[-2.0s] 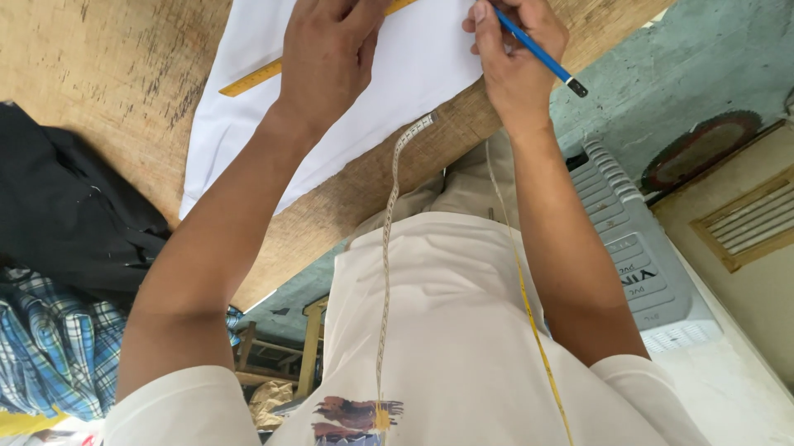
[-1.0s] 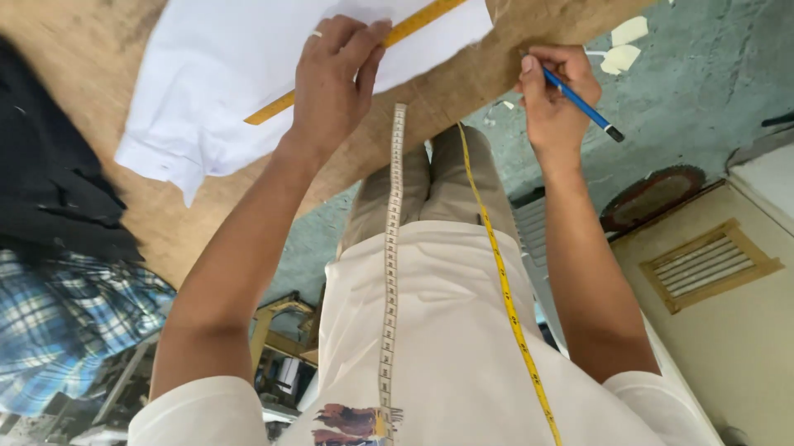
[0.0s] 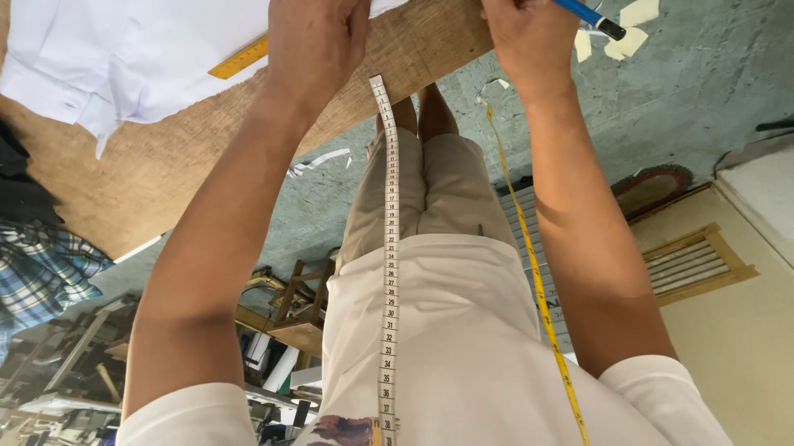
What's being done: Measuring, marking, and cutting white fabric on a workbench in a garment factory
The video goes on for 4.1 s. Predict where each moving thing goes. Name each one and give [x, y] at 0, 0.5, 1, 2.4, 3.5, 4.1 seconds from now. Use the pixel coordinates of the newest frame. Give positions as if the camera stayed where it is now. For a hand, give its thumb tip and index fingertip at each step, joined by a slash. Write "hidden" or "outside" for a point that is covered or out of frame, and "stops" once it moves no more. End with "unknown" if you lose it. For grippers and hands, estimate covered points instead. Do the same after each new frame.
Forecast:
white fabric sleeve piece: [167, 37] [167, 37] [167, 37] [167, 37] [167, 37] [212, 68]
yellow ruler: [248, 55] [244, 73] outside outside hidden hidden
blue pencil: [577, 9] outside [553, 96] outside hidden hidden
metal tailor's scissors: hidden hidden hidden hidden [520, 92] [511, 51]
left hand: outside/[332, 28] outside outside [359, 53]/[316, 17] [458, 31]/outside [456, 17]/outside
right hand: outside/[489, 12] outside [522, 84]/[524, 94] outside [535, 139]/[543, 148] [494, 114]/[538, 107]

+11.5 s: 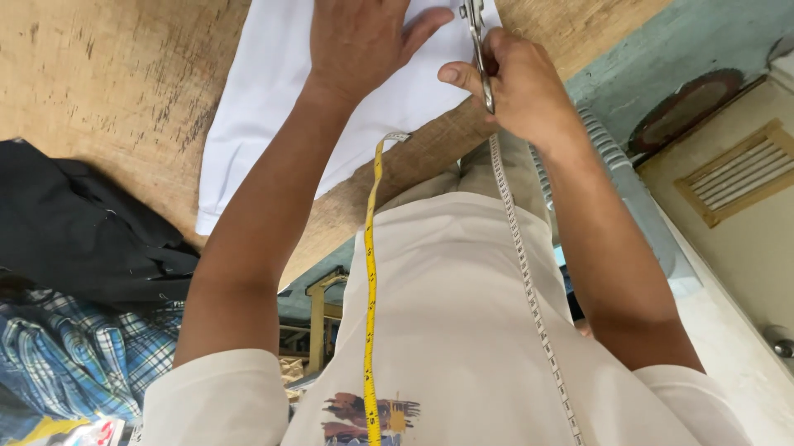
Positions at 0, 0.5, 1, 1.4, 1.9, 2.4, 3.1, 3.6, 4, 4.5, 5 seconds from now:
white fabric sleeve piece: hidden hidden [296, 79] [280, 62] [274, 46] [270, 42] [265, 36] [298, 130] [422, 264] [516, 364] [516, 364]
metal tailor's scissors: [476, 31] [488, 22] outside outside outside outside outside outside [668, 11] outside outside
right hand: [439, 71]/[482, 79] [456, 63]/[486, 64] [462, 32]/[505, 35] [482, 17]/[508, 14] outside outside outside outside [638, 88]/[658, 92] [654, 41]/[733, 23] outside

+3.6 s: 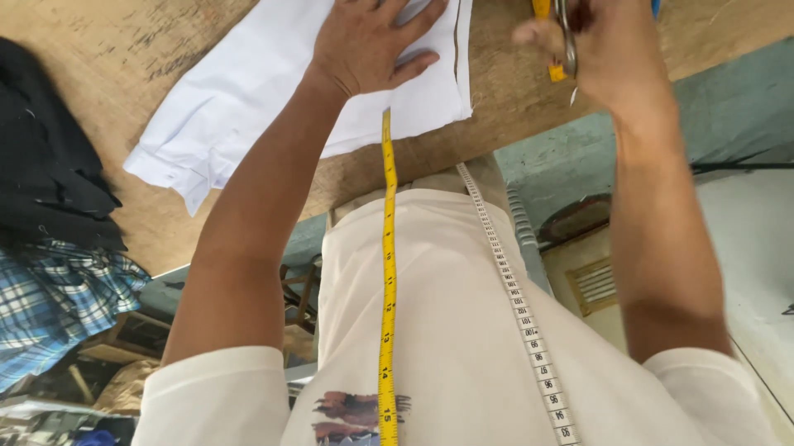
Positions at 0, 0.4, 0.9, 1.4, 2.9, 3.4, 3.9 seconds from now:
white fabric sleeve piece: [295, 74] [352, 213] [398, 329] [398, 329] [398, 329] [258, 268] [265, 260]
metal tailor's scissors: [564, 31] [571, 125] [577, 89] outside hidden hidden hidden
thin white fabric strip: [464, 56] [464, 56] [517, 94] [566, 44] hidden hidden hidden
right hand: [503, 28]/[567, 17] [544, 177]/[556, 184] [560, 147]/[607, 153] outside [441, 140]/[455, 100] [450, 122]/[445, 108] [448, 129]/[442, 103]

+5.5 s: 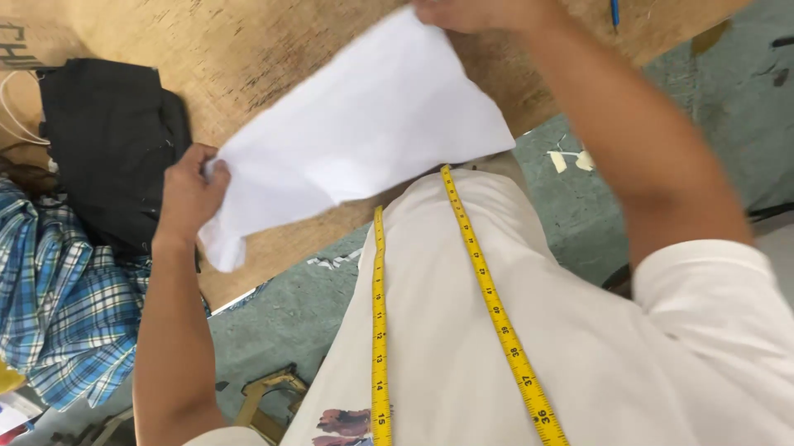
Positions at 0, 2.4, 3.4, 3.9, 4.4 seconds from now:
white fabric sleeve piece: [360, 136] hidden [351, 116] [354, 96] [356, 77]

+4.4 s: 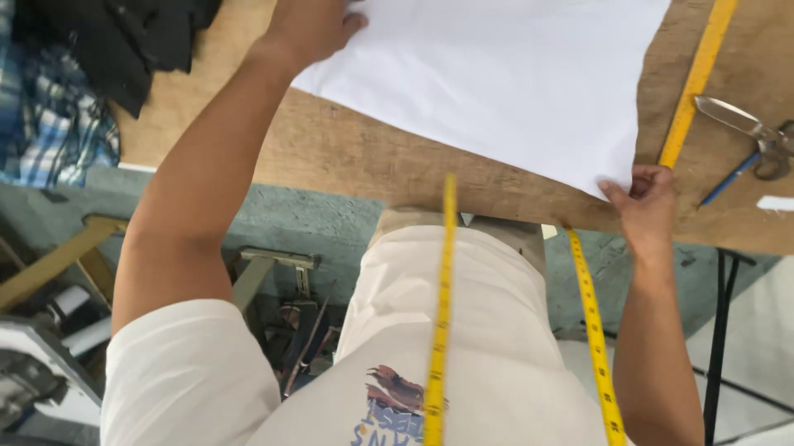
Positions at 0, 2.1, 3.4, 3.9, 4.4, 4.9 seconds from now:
white fabric sleeve piece: [484, 68] [451, 56] [459, 70] [464, 105] [489, 144] [506, 152]
metal tailor's scissors: [757, 130] [757, 130] [757, 130] [695, 172] [643, 207] [599, 237]
left hand: [365, 20]/[357, 11] [421, 29]/outside [539, 99]/[553, 44] [583, 138]/[579, 99] [603, 189]/[591, 184] [603, 189]/[597, 187]

